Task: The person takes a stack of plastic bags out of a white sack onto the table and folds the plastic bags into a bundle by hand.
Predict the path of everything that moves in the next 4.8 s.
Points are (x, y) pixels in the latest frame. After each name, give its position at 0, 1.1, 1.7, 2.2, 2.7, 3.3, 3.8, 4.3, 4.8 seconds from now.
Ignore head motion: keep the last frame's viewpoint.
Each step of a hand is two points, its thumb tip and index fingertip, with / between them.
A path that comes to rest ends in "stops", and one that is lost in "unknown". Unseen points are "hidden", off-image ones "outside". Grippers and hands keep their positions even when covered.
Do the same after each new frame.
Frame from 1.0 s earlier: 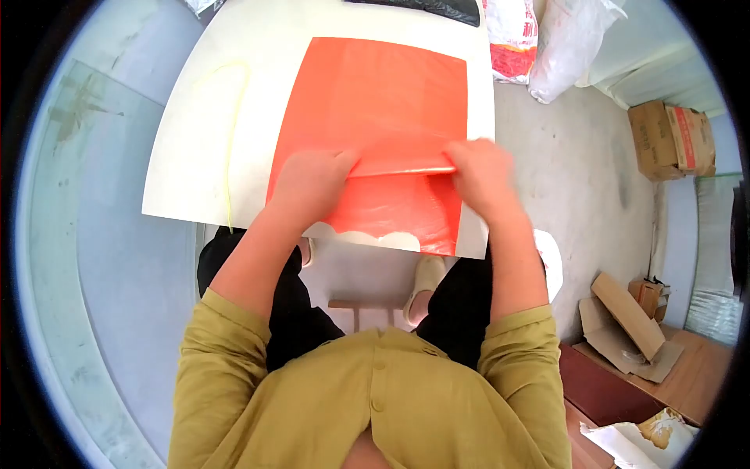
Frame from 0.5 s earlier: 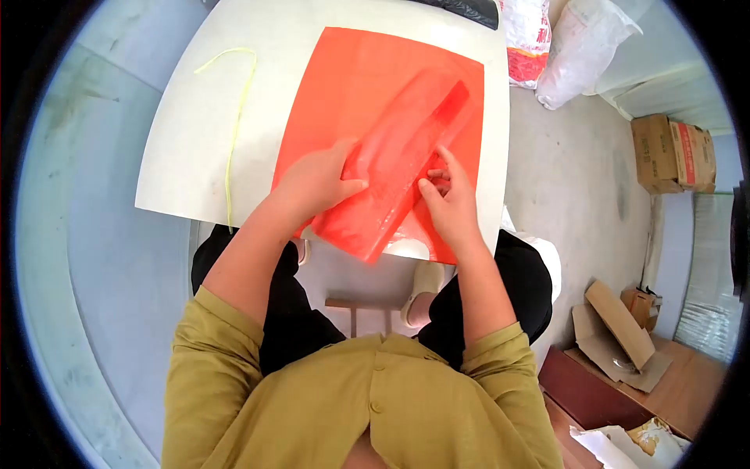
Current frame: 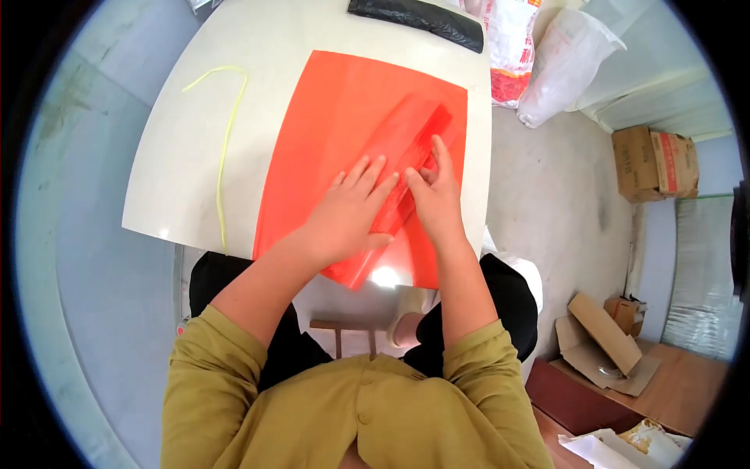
folded red plastic bag: (389, 190) (391, 182) (388, 186) (389, 187) (371, 197) (354, 179) (358, 183) (359, 178) (363, 179)
left hand: (385, 236)/(391, 174) (378, 221)/(398, 185) (382, 225)/(402, 192) (384, 224)/(400, 197) (332, 233)/(337, 187) (335, 237)/(338, 184) (341, 248)/(345, 192) (341, 244)/(347, 194) (337, 243)/(353, 218)
right hand: (407, 171)/(433, 141) (367, 159)/(377, 124) (389, 130)/(398, 101) (402, 181)/(412, 158) (391, 215)/(404, 184) (355, 243)/(380, 201) (372, 226)/(405, 191) (349, 218)/(401, 174) (366, 220)/(409, 178)

